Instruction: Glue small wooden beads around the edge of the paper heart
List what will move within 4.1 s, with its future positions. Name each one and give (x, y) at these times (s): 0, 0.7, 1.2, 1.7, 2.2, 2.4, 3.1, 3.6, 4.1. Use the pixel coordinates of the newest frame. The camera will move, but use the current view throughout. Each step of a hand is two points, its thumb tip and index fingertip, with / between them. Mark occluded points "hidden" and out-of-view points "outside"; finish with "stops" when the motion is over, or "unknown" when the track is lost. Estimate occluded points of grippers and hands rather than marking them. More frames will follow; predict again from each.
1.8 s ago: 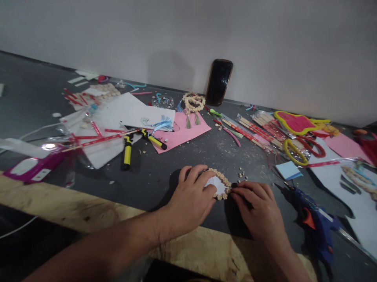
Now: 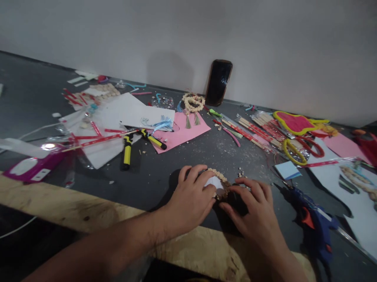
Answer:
left hand: (214, 196)/(213, 192) (214, 196)/(215, 191) (214, 197)/(215, 190) (215, 197)/(214, 191) (215, 197)/(214, 191) (216, 197)/(214, 192) (215, 197)/(213, 192) (215, 197)/(214, 192) (209, 178)/(209, 170)
right hand: (225, 199)/(230, 189) (225, 195)/(225, 188) (224, 196)/(221, 194) (223, 195)/(220, 192) (225, 197)/(223, 189) (225, 195)/(224, 189) (230, 195)/(229, 195) (235, 197)/(235, 194) (302, 198)/(295, 189)

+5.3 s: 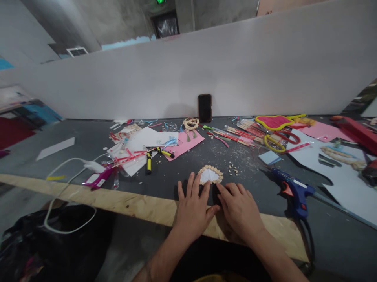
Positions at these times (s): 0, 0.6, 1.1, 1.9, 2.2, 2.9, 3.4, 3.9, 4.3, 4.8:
right hand: (221, 195)/(217, 184) (222, 194)/(218, 184) (227, 191)/(221, 182) (228, 187)/(223, 178) (229, 187)/(223, 179) (230, 195)/(218, 185) (229, 195)/(218, 185) (232, 181)/(224, 174) (230, 179)/(224, 173) (228, 179)/(222, 174)

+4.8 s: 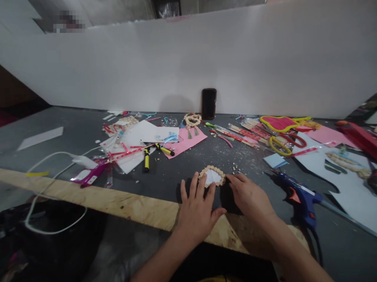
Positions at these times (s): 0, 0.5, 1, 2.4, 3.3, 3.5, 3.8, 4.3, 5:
left hand: (224, 207)/(215, 183) (224, 207)/(215, 184) (223, 206)/(214, 183) (172, 193)/(173, 195) (214, 195)/(216, 164) (215, 192)/(221, 167) (214, 195)/(219, 168) unknown
right hand: (233, 182)/(226, 176) (232, 183)/(226, 176) (232, 183)/(226, 177) (255, 217)/(245, 207) (237, 189)/(229, 179) (234, 184)/(228, 175) (233, 183)/(227, 175) (232, 183)/(225, 175) (232, 184)/(225, 179)

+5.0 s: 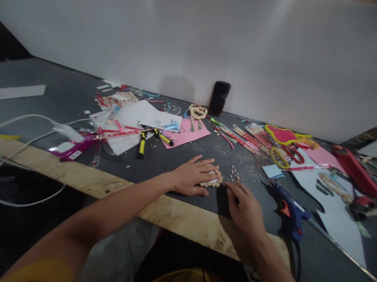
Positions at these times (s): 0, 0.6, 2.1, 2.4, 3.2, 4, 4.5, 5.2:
white paper heart with wooden bead border: (210, 179) (211, 177) (210, 178) (210, 177) (210, 175) (210, 175) (214, 182) (220, 187)
left hand: (209, 196)/(220, 178) (208, 198)/(214, 182) (207, 187)/(217, 172) (209, 189)/(216, 172) (208, 190)/(214, 183) (210, 188)/(216, 178) (194, 155)/(197, 157) (210, 191)/(214, 188)
right hand: (230, 188)/(223, 182) (224, 194)/(218, 189) (222, 185)/(219, 185) (221, 185)/(219, 185) (226, 185)/(222, 182) (230, 183)/(224, 177) (282, 204)/(275, 191) (243, 221)/(231, 212)

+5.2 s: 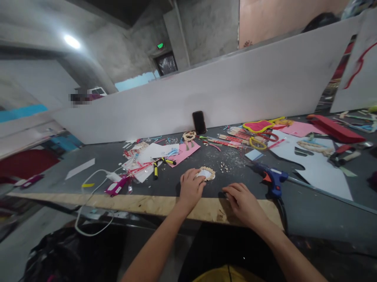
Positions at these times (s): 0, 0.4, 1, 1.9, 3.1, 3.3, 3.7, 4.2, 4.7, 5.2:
left hand: (203, 182)/(206, 179) (205, 182)/(207, 177) (204, 180)/(206, 177) (202, 180)/(204, 178) (245, 234)/(246, 217) (235, 227)/(233, 226) (190, 199)/(195, 201) (202, 188)/(206, 181) (203, 184)/(206, 163) (200, 181)/(202, 162)
right hand: (229, 192)/(221, 191) (220, 177)/(213, 175) (212, 176)/(207, 177) (212, 177)/(207, 176) (266, 203)/(260, 193) (255, 211)/(249, 201) (223, 210)/(220, 196) (252, 192)/(247, 184) (277, 185)/(273, 172) (236, 184)/(233, 178)

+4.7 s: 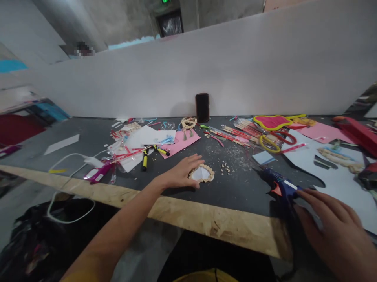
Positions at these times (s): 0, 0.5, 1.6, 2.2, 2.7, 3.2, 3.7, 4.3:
left hand: (199, 187)/(206, 162) (196, 182)/(201, 159) (197, 176)/(203, 161) (211, 172)/(213, 171) (211, 172)/(214, 172) (211, 172)/(213, 172) (202, 183)/(205, 176) (201, 185)/(205, 182)
right hand: (297, 210)/(293, 190) (241, 197)/(237, 188) (244, 196)/(239, 187) (222, 175)/(218, 173) (219, 174)/(217, 176) (219, 174)/(216, 175) (220, 175)/(216, 175) (211, 184)/(207, 182)

